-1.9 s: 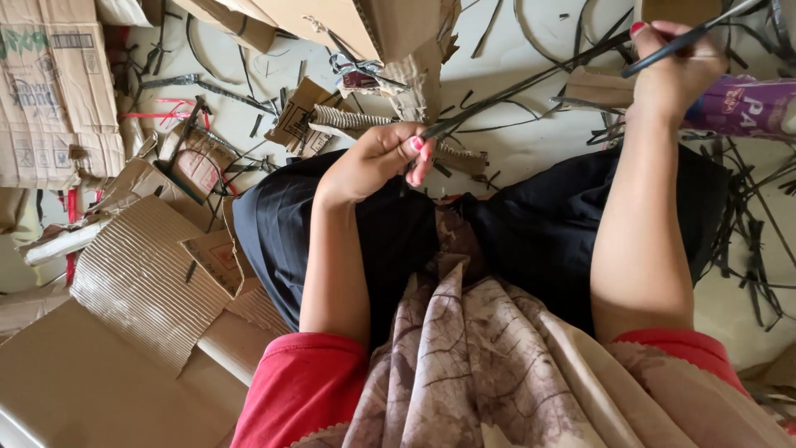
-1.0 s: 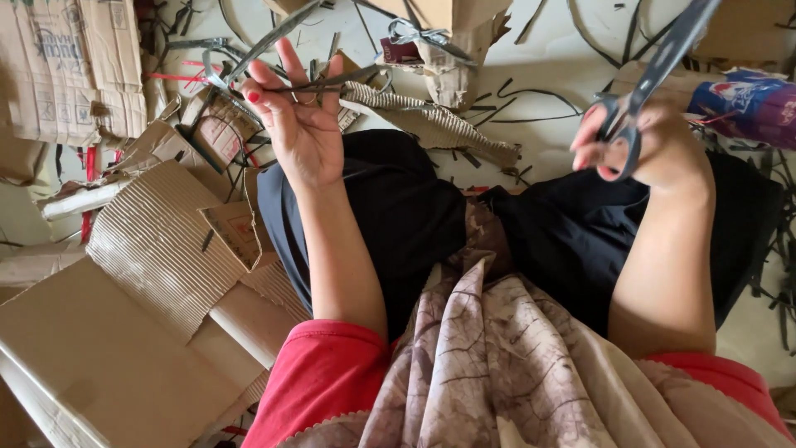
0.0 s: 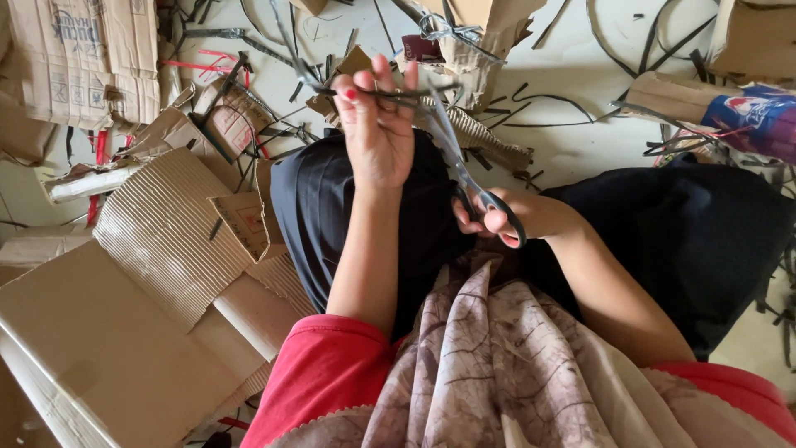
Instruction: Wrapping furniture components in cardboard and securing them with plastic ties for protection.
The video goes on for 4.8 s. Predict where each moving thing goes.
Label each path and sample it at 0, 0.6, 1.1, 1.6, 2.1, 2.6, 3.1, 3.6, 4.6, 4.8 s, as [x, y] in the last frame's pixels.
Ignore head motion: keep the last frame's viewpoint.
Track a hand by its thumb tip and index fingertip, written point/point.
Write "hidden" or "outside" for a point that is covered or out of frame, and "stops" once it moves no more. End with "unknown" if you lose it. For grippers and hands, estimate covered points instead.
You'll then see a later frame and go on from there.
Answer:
black-handled scissors: [460, 172] [468, 167] [473, 163] [470, 153] [473, 156] [494, 151] [499, 159] [504, 170] stops
black plastic tie strip: [354, 92] [362, 85] [359, 88] [354, 87] [354, 87] [378, 75] [497, 107] [559, 120] [527, 51] [529, 62]
crumpled cardboard leg wrap: [470, 68] [470, 68] [470, 68] [470, 68] [470, 68] [470, 68] [470, 68] [470, 68] [495, 10] [500, 24]
left hand: [354, 95]/[349, 86] [401, 97]/[383, 95] [408, 96]/[388, 92] [395, 91]/[377, 91] [396, 93]/[379, 90] [413, 85]/[419, 85] [496, 169]/[501, 175] [424, 176]/[426, 185] [521, 44]/outside outside
right hand: [487, 227]/[466, 225] [497, 205]/[489, 225] [500, 203]/[483, 214] [487, 193]/[493, 214] [499, 198]/[494, 215] [504, 198]/[526, 195] [500, 111]/[499, 116] [580, 85]/[562, 103] [519, 45]/[516, 62] [523, 42]/[517, 69]

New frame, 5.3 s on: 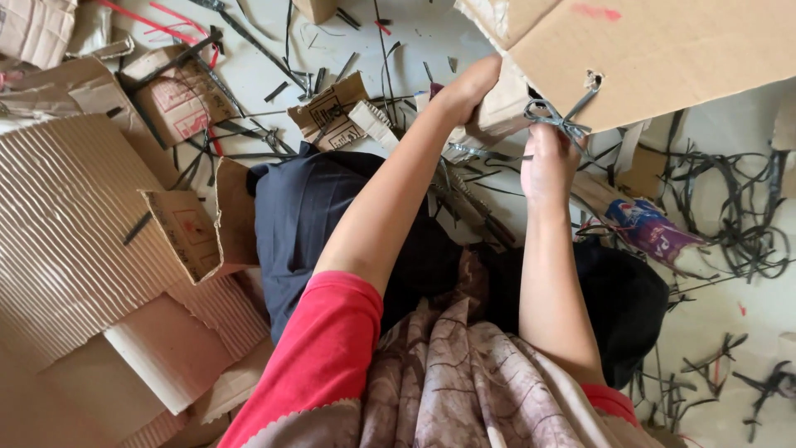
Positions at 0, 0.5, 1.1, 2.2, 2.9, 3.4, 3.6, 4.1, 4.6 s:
black plastic tie strip: [532, 154] [514, 159] [514, 163] [480, 59] [478, 58] [492, 92] [500, 78] [554, 133] [532, 138]
crumpled cardboard leg wrap: [505, 102] [506, 99] [525, 90] [534, 75] [535, 72] [542, 78] [528, 80] [517, 68] [511, 73]
left hand: [509, 61]/[515, 78] [458, 38]/[506, 42] [480, 42]/[502, 42] [472, 39]/[479, 50] [459, 41]/[460, 70] [446, 128]/[458, 146] [507, 156]/[497, 153] [528, 130]/[541, 122] [513, 136]/[515, 138]
right hand: [537, 130]/[553, 98] [549, 124]/[555, 125] [560, 126]/[557, 118] [493, 107]/[515, 34] [505, 93]/[520, 41] [503, 89]/[534, 50] [502, 116]/[508, 89] [554, 161]/[573, 131] [536, 172]/[529, 157]

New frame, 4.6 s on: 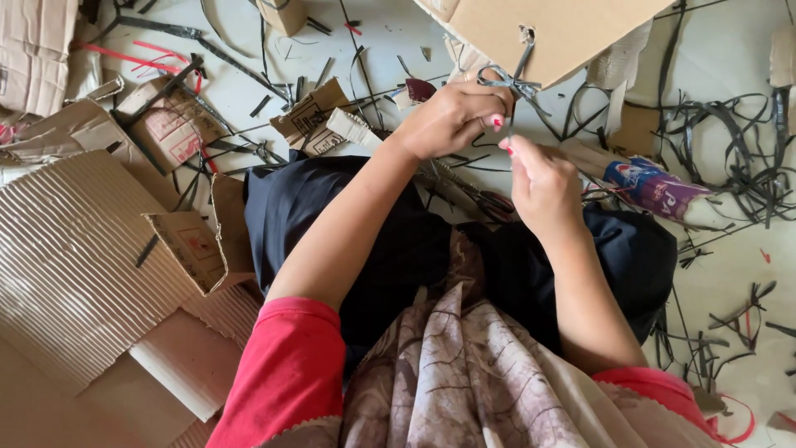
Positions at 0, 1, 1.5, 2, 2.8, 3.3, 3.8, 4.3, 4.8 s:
black plastic tie strip: [507, 122] [501, 96] [493, 96] [485, 107] [479, 94] [486, 83] [479, 80] [498, 99] [496, 116]
crumpled cardboard leg wrap: [473, 60] [454, 68] stops
left hand: [489, 122]/[491, 124] [498, 95]/[492, 92] [481, 72]/[476, 68] [459, 104]/[468, 110] [453, 62]/[471, 74] [469, 99]/[469, 109] [449, 65]/[469, 81] [490, 95]/[487, 121] [486, 118]/[496, 107]
right hand: [516, 155]/[506, 142] [514, 118]/[504, 103] [510, 121]/[491, 112] [521, 117]/[508, 104] [512, 138]/[500, 137] [527, 111]/[511, 107] [514, 102]/[497, 93] [519, 114]/[505, 98] [495, 113]/[503, 105]

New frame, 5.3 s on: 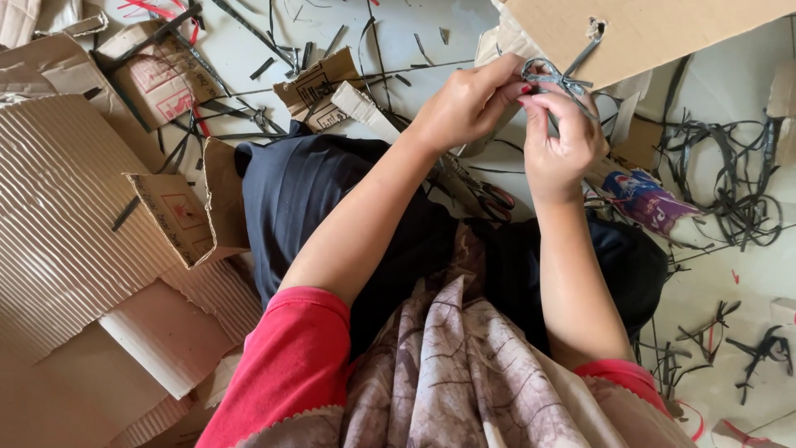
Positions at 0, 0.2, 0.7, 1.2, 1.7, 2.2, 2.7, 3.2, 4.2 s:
black plastic tie strip: [525, 87] [522, 85] [520, 79] [506, 72] [502, 75] [508, 77] [501, 83] [508, 95] [513, 86]
left hand: [517, 90]/[518, 81] [522, 89]/[519, 76] [507, 79]/[515, 14] [493, 81]/outside [492, 113]/[495, 109] [503, 94]/[504, 88] [501, 104]/[509, 103] [505, 129]/[507, 122] [462, 60]/[472, 71]
right hand: [524, 95]/[534, 96] [520, 99]/[527, 100] [533, 96]/[524, 84] [542, 97]/[524, 77] [531, 91]/[519, 83] [523, 92]/[516, 81] [519, 96]/[512, 88] [523, 115]/[517, 97] [530, 134]/[543, 117]

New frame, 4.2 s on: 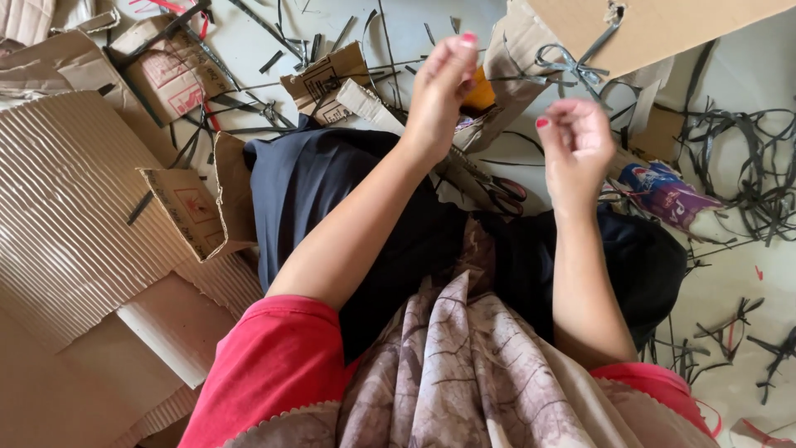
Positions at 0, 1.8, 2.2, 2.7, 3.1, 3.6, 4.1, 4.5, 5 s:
crumpled cardboard leg wrap: [519, 52] hidden [499, 79] [510, 78] [517, 74] [515, 76] [515, 76] [518, 75] [520, 72]
thin black plastic tie: hidden [451, 151] [474, 134] [475, 136] [445, 145] [446, 131] [521, 167] [541, 110] [559, 111]
right hand: [539, 124]/[552, 106] [456, 161]/[466, 141] [483, 121]/[498, 117] [480, 117]/[497, 100] [447, 152]/[461, 140] [455, 153]/[455, 155] [571, 151]/[563, 151] [544, 113]/[544, 105] [564, 114]/[561, 110]

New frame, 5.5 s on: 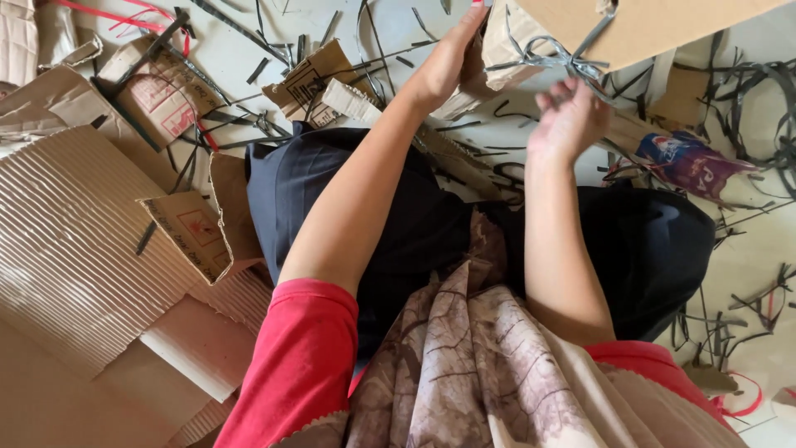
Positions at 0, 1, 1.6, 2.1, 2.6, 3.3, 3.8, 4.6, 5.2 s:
crumpled cardboard leg wrap: [510, 50] [499, 48] [501, 50] [505, 53] [505, 60] [501, 75] [518, 73] stops
thin black plastic tie: [529, 100] [458, 58] [471, 74] [481, 91] [482, 100] [463, 71] [448, 72] [367, 49] [515, 139]
left hand: [473, 8]/[491, 51] [444, 32]/[458, 31] [471, 77]/[471, 75] [476, 85]/[474, 80] [478, 86]/[471, 79] [472, 85]/[464, 73] [440, 93]/[441, 71] [379, 63]/[377, 47] [479, 141]/[480, 159]
right hand: [577, 78]/[580, 82] [515, 71]/[511, 47] [501, 109]/[495, 106] [519, 118]/[512, 119] [492, 110]/[484, 108] [563, 163]/[552, 162] [487, 170]/[488, 164] [444, 154]/[442, 147] [533, 144]/[548, 113]

